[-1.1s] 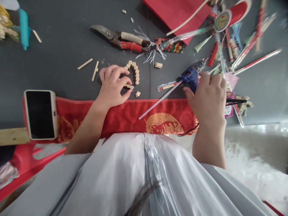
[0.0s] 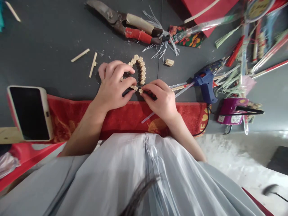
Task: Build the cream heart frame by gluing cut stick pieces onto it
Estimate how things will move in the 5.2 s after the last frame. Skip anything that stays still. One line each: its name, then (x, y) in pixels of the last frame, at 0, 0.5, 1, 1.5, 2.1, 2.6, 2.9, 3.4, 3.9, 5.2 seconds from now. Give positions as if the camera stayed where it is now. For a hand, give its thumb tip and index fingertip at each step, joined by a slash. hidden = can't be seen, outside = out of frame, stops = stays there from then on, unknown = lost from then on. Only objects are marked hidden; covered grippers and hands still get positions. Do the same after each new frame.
right hand: (144, 92)/(140, 91) (144, 88)/(139, 88) (144, 89)/(138, 89) (144, 89)/(138, 90) (141, 90)/(140, 91) (143, 90)/(139, 92) (142, 91)/(140, 91) (144, 91)/(143, 90) (150, 74)/(142, 67) (138, 91)/(139, 89)

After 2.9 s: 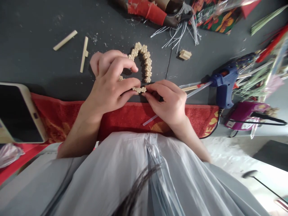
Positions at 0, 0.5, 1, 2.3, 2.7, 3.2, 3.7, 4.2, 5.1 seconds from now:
cream stick heart frame: (139, 66) (139, 67) (139, 67) (137, 71) (137, 71) (135, 71) (128, 77) stops
left hand: (138, 91)/(137, 88) (137, 92)/(137, 88) (136, 91)/(137, 85) (138, 89)/(134, 87) (140, 91)/(135, 88) (138, 90)/(134, 88) (90, 59)/(101, 53) (94, 78)/(101, 61) (98, 75)/(103, 62)
right hand: (146, 91)/(143, 91) (149, 92)/(148, 91) (158, 71)/(149, 61) (142, 92)/(143, 90) (142, 92)/(144, 94) (143, 91)/(143, 92) (146, 92)/(146, 92) (155, 84)/(155, 72) (152, 88)/(151, 78)

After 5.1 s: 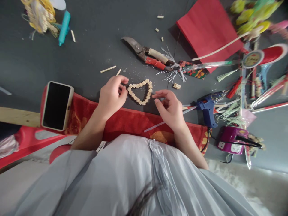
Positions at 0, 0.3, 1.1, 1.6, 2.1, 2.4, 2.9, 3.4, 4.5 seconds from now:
left hand: (122, 88)/(127, 82) (122, 86)/(128, 81) (142, 103)/(142, 99) (142, 103)/(141, 100) (142, 104)/(141, 103) (142, 104)/(140, 103) (143, 104)/(140, 103) (145, 105)/(143, 106) (135, 111)/(135, 108)
right hand: (156, 101)/(156, 95) (167, 97)/(164, 103) (177, 115)/(173, 113) (153, 102)/(145, 96) (151, 100)/(144, 98) (150, 100)/(144, 99) (151, 100)/(145, 101) (150, 99)/(147, 101) (147, 104)/(146, 100)

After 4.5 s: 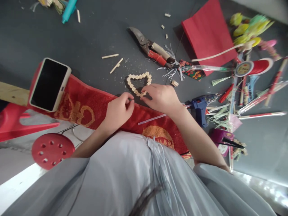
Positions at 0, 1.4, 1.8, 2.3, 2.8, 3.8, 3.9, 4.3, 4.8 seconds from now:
left hand: (131, 102)/(132, 100) (134, 95)/(136, 93) (139, 97)/(138, 94) (140, 98)/(137, 98) (141, 98)/(138, 99) (141, 99)/(139, 102) (140, 99)/(140, 101) (142, 99)/(141, 96) (143, 98)/(141, 97)
right hand: (144, 97)/(143, 93) (144, 97)/(141, 91) (148, 91)/(144, 91) (148, 92)/(146, 94) (148, 93)/(147, 94) (148, 95)/(150, 96) stops

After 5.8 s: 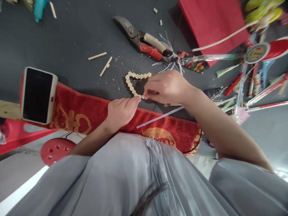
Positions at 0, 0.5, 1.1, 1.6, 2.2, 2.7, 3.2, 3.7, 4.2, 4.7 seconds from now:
left hand: (139, 101)/(138, 100) (134, 105)/(139, 98) stops
right hand: (145, 94)/(148, 94) (145, 96)/(146, 98) (145, 100)/(144, 99) (144, 100)/(146, 98) (148, 94)/(143, 94) (148, 93)/(144, 94) stops

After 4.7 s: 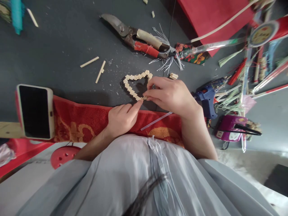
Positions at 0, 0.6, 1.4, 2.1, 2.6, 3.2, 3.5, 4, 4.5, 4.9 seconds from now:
left hand: (134, 108)/(142, 102) (134, 107)/(141, 102) (135, 109)/(140, 102) (135, 110)/(141, 101) (134, 110)/(140, 101) (124, 88)/(129, 83) (146, 70)/(150, 68) (143, 77)/(157, 75) (155, 71)/(151, 75) (152, 79)/(149, 79)
right hand: (150, 94)/(145, 98) (149, 94)/(145, 98) (146, 96)/(143, 97) (147, 95)/(141, 96) (156, 95)/(152, 90) (145, 94)/(151, 98) (149, 94)/(151, 96) (152, 96)/(153, 96) stops

